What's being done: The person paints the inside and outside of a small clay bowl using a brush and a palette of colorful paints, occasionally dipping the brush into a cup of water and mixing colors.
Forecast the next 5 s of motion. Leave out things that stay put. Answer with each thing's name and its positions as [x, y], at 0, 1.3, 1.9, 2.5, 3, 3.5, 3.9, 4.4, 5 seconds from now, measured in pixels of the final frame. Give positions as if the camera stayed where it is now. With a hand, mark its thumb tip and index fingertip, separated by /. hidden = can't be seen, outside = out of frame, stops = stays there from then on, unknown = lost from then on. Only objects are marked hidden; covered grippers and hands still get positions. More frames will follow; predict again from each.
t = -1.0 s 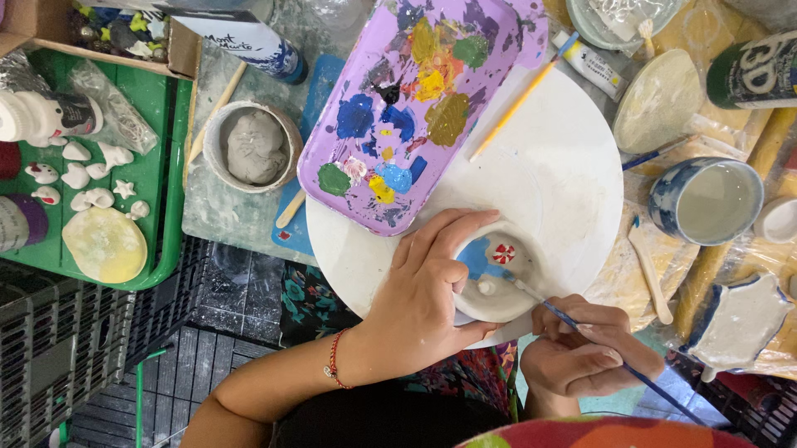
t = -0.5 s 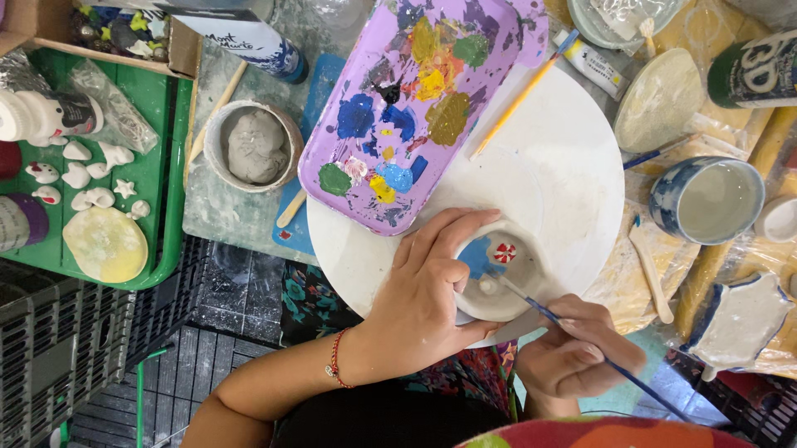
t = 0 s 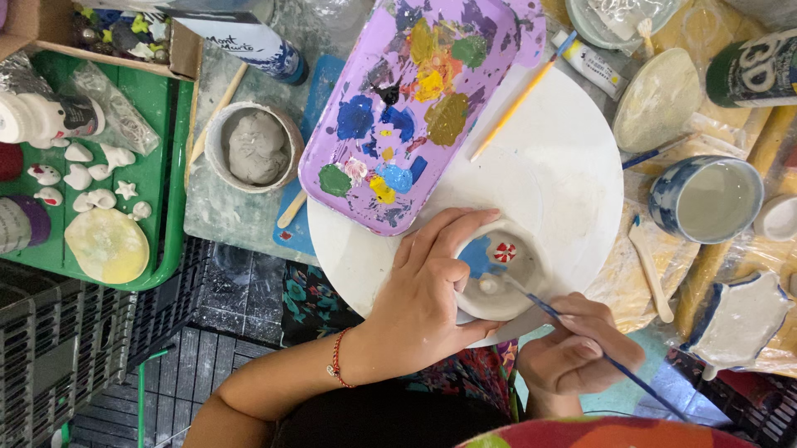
blue-handled paintbrush: [594, 348] [581, 345] [593, 345] [627, 352] [670, 350] [593, 192] [542, 181] [656, 293] [615, 339]
left hand: [500, 327]/[463, 275] [498, 322]/[463, 276] [501, 325]/[462, 276] [501, 325]/[462, 277] [493, 322]/[460, 288] [483, 327]/[455, 284] [483, 324]/[455, 282] [477, 322]/[455, 279] [485, 322]/[460, 284]
right hand: [601, 340]/[598, 318] [600, 350]/[596, 324] [607, 344]/[604, 317] [621, 337]/[615, 316] [693, 351]/[672, 323] [548, 181]/[560, 171] [498, 173]/[505, 165] [653, 266]/[638, 251] [615, 326]/[603, 294]

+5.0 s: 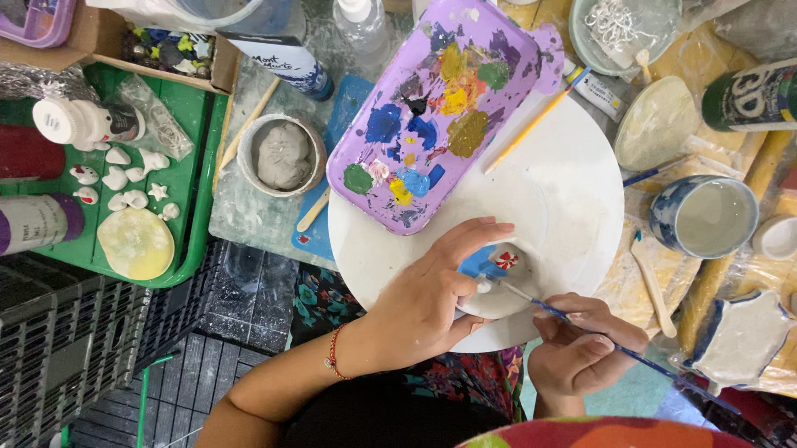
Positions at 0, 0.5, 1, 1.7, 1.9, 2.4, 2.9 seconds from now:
blue-handled paintbrush: [618, 346] [613, 355] [593, 354] [638, 354] [639, 356] [624, 365] [582, 358]
small clay bowl with blue paint and red-white decoration: [497, 277] [497, 278] [499, 279] [509, 286] stops
left hand: [492, 327]/[470, 287] [492, 323]/[471, 287] [497, 319]/[467, 287] [489, 319]/[479, 301] [491, 319]/[476, 303] stops
right hand: [617, 332]/[606, 303] [612, 324]/[605, 294] [604, 361]/[600, 329] [606, 334]/[603, 314] [595, 333]/[594, 313] [585, 337]/[588, 321] [592, 352]/[599, 344]

